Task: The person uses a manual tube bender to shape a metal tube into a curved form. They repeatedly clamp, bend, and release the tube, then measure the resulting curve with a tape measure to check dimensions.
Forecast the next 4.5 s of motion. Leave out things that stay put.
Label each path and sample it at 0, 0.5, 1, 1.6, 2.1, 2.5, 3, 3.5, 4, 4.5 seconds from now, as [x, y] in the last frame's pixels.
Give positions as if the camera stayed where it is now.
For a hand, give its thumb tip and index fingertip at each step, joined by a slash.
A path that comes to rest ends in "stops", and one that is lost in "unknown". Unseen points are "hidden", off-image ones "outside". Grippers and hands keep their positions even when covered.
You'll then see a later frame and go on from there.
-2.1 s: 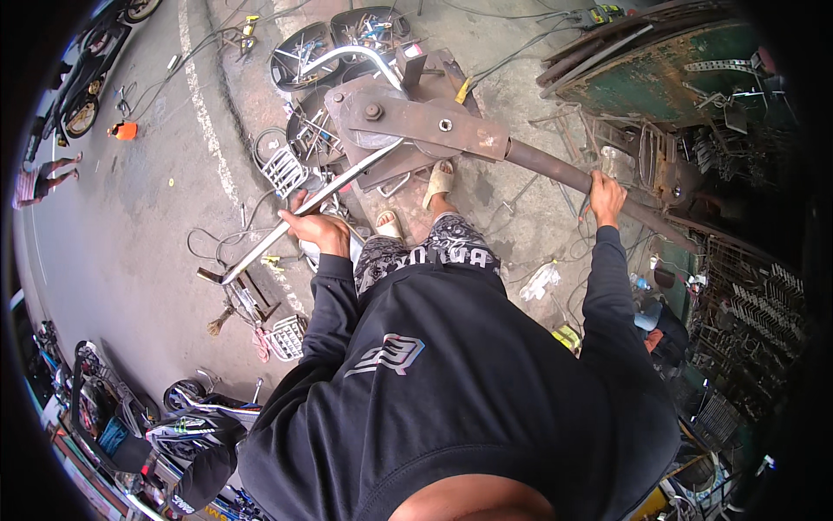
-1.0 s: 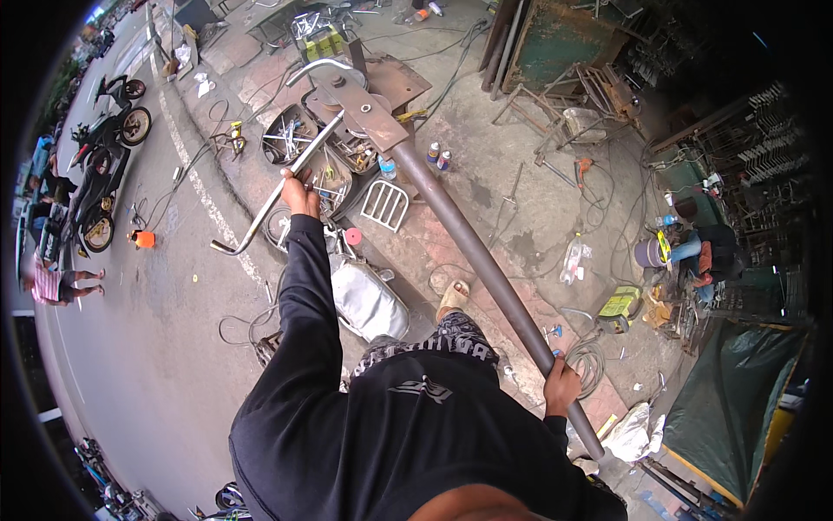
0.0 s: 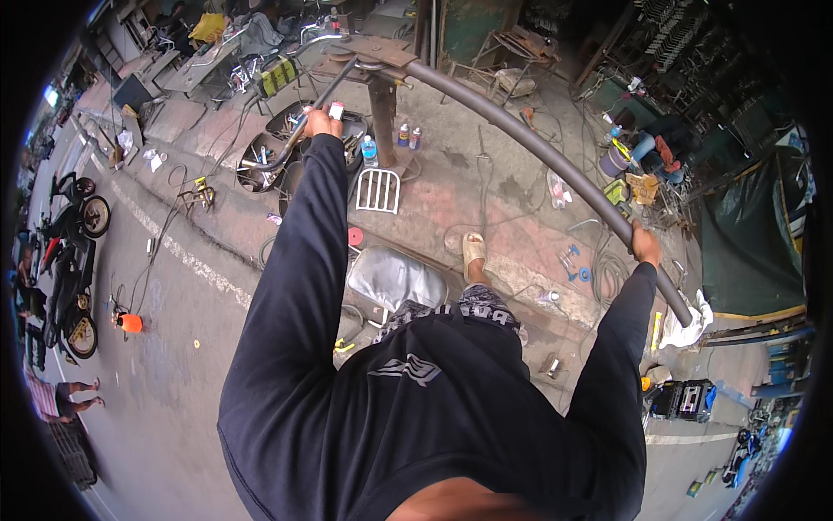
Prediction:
bent chrome metal tube: [328, 92] [331, 86] [321, 101] [326, 94] [331, 85] [328, 91] [322, 105] [325, 114] [336, 121] [334, 153]
long rusty tube bender lever: [523, 134] [531, 137] [504, 144] [523, 145] [532, 133] [518, 139] [485, 109] [456, 39] [415, 26] [415, 26]
yellow-handled locking pliers: [380, 95] [380, 95] [380, 95] [380, 95] [380, 95] [380, 95] [380, 95] [380, 95] [380, 95] [449, 173]
left hand: [302, 108]/[309, 110] [302, 104]/[310, 108] [294, 123]/[303, 124] [301, 114]/[309, 117] [309, 101]/[317, 105] [306, 109]/[313, 113] [290, 143]/[295, 138] [297, 135]/[303, 136] [308, 138]/[314, 136] [294, 171]/[306, 161]
right hand: [637, 219]/[639, 237] [638, 227]/[643, 244] [628, 218]/[630, 237] [635, 225]/[637, 242] [644, 232]/[641, 252] [639, 245]/[639, 262] [611, 135]/[613, 139] [455, 31]/[452, 41] [413, 52]/[408, 62] [449, 108]/[460, 111]

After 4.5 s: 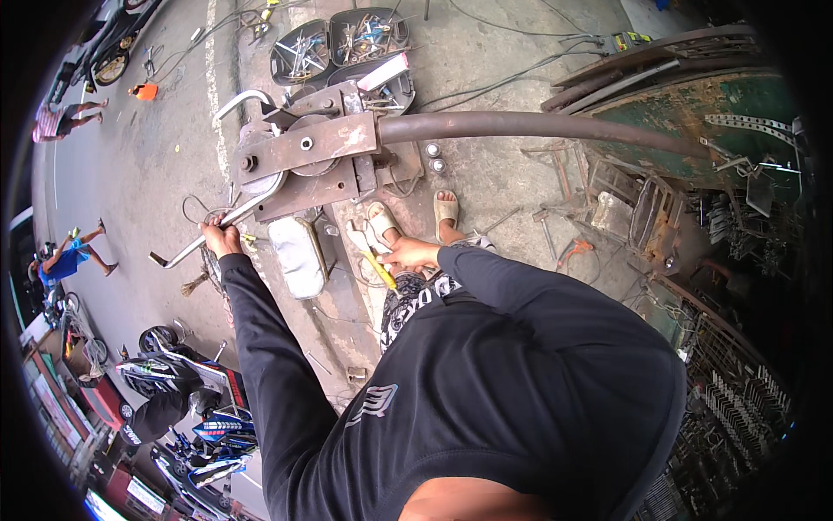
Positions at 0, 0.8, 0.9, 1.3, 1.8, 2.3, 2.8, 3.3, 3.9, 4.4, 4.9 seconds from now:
bent chrome metal tube: [255, 202] [257, 196] [257, 208] [228, 206] [228, 218] [226, 203] [223, 213] [220, 196] [145, 255] [141, 205] [290, 212]
long rusty tube bender lever: [508, 124] [480, 116] [484, 121] [486, 141] [488, 140] [494, 138] [478, 126] [489, 136] [484, 121] [494, 123] [494, 123]
yellow-handled locking pliers: [374, 259] [462, 137] stops
left hand: [199, 226]/[209, 224] [220, 207]/[217, 214] [221, 214]/[216, 221] [208, 188]/[206, 189] [207, 176]/[205, 182] [208, 167]/[207, 169] [206, 169]/[204, 172] [207, 136]/[207, 141] [124, 217]/[121, 209] [80, 174]/[73, 160] [189, 237]/[204, 220]
right hand: [383, 257]/[395, 266] [494, 94]/[478, 99] [497, 99]/[486, 106] [511, 120]/[501, 127] [518, 118]/[508, 127] [518, 113]/[509, 124] [508, 108]/[499, 118] [517, 110]/[510, 120] [513, 97]/[496, 107] [348, 62]/[346, 31] outside

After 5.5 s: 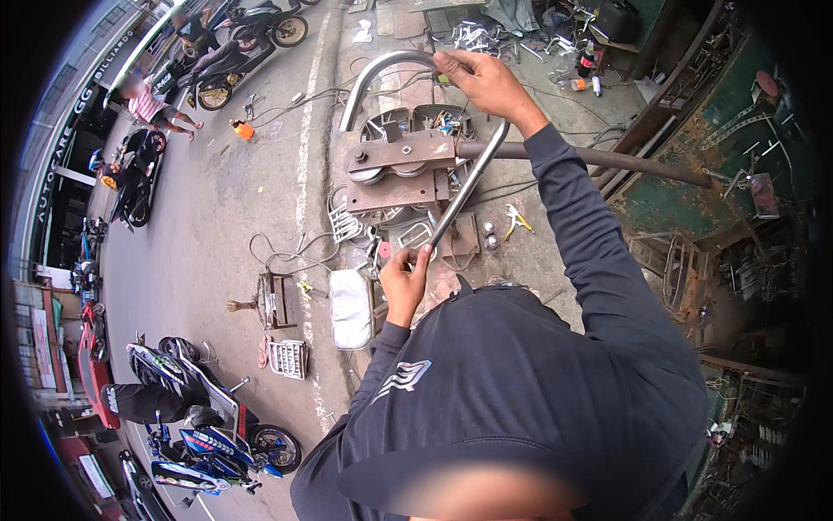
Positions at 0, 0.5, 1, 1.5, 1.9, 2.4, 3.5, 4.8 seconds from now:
bent chrome metal tube: [479, 167] [397, 142] [412, 134] [422, 125] [425, 117] [423, 116] [403, 153] [379, 210]
left hand: [435, 250]/[427, 251] [426, 196]/[427, 200] [297, 195]/[301, 184] [295, 165]/[296, 158] [300, 160]/[300, 153] [300, 161]/[300, 154] [413, 242]/[410, 251] [324, 264]/[319, 254]
right hand: [439, 65]/[441, 68] [398, 108]/[401, 106] [422, 139]/[407, 144] [434, 129]/[416, 133] [439, 123]/[421, 128] [438, 123]/[420, 128] [406, 131]/[388, 131] [447, 104]/[416, 124]

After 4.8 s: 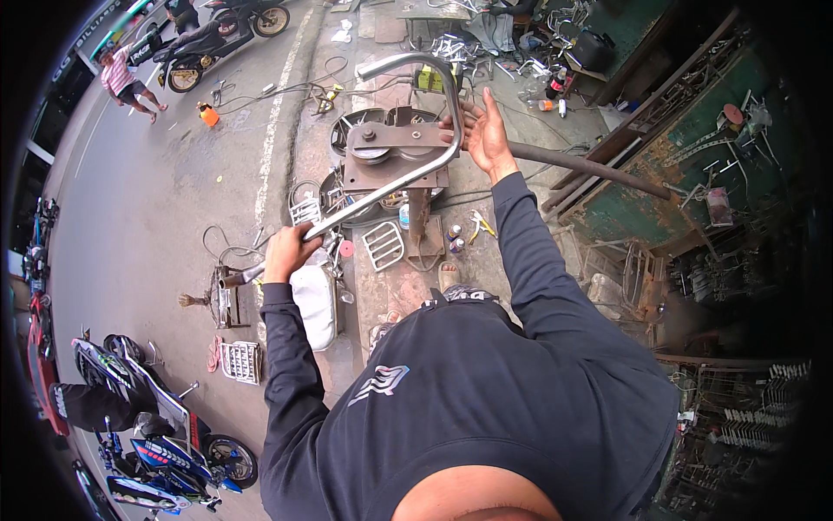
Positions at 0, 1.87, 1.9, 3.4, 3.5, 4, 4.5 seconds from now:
bent chrome metal tube: [397, 184] [351, 252] [347, 254] [290, 67] [311, 54] [409, 100] [417, 103]
left hand: [321, 240]/[315, 230] [234, 259]/[171, 264] [228, 257]/[180, 250] [345, 1]/[340, 15] [383, 3]/[382, 3] [437, 137]/[448, 120] [378, 60]/[378, 79]
right hand: [485, 93]/[447, 107] [447, 140]/[426, 142] [452, 151]/[431, 153] [371, 153]/[371, 154] [389, 122]/[393, 124] [491, 202]/[509, 210] [504, 208]/[514, 213]

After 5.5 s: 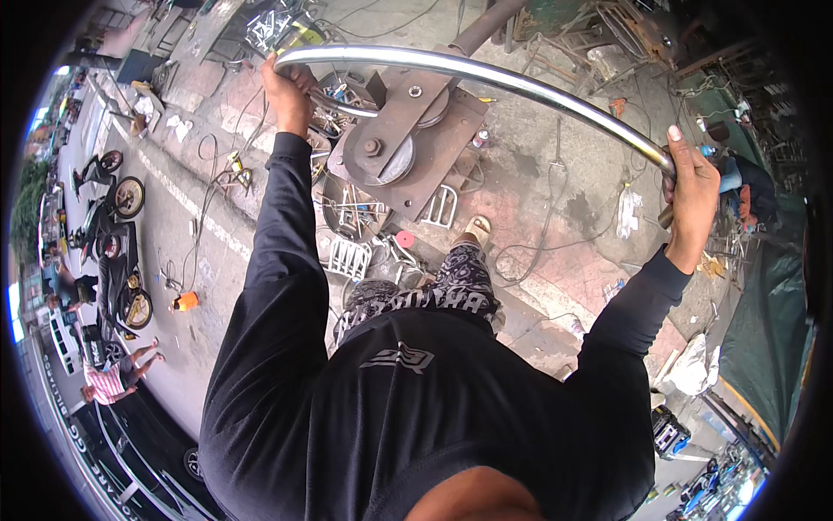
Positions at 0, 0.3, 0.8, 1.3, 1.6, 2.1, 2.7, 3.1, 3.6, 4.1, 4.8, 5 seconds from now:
bent chrome metal tube: [416, 59] [563, 100] [483, 40] [653, 235] [469, 52] [391, 204] [375, 216] [260, 255] [271, 264] [281, 229] [292, 228] [292, 230]
left hand: [274, 55]/[292, 76] [304, 44]/[325, 65] [362, 2]/[360, 20] [367, 4]/outside [363, 24]/[353, 51] [312, 152]/[306, 159] [313, 177]/[307, 184] [199, 242]/[207, 247] [230, 265]/[242, 265] [231, 241]/[242, 242] stops
right hand: [675, 127]/[668, 162] [705, 192]/[698, 180] [710, 193]/[704, 197] [713, 238]/[699, 242] [706, 181]/[701, 190] [625, 298]/[611, 296] [569, 268]/[562, 280] [409, 239]/[425, 255] [389, 194]/[414, 198] [439, 157]/[461, 151] [460, 170]/[480, 167] [462, 172]/[481, 170]

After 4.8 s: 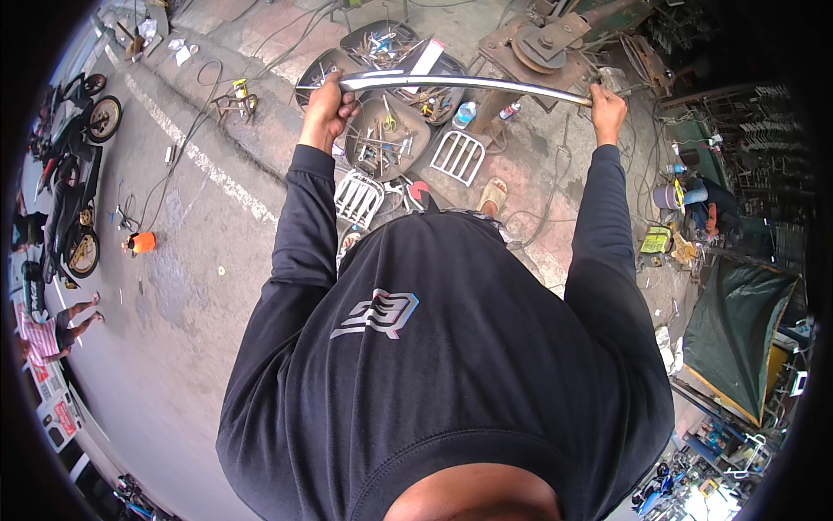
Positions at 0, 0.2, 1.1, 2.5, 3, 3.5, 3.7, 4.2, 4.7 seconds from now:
bent chrome metal tube: [427, 81] [428, 81] [406, 115] [392, 143] [400, 164] [405, 101] [413, 97] [468, 131] [473, 128]
left hand: [338, 73]/[348, 82] [339, 72]/[349, 81] [305, 99]/[322, 85] [321, 148]/[328, 148] [317, 135]/[325, 132] [289, 145]/[318, 136] [309, 135]/[331, 125] [390, 128]/[396, 127] [391, 127]/[388, 120]
right hand: [593, 84]/[597, 90] [594, 85]/[598, 91] [647, 111]/[641, 111] [554, 131]/[544, 133] [572, 130]/[568, 129] [647, 131]/[615, 104] [650, 121]/[625, 95] [567, 144]/[564, 141] [571, 147]/[567, 144]

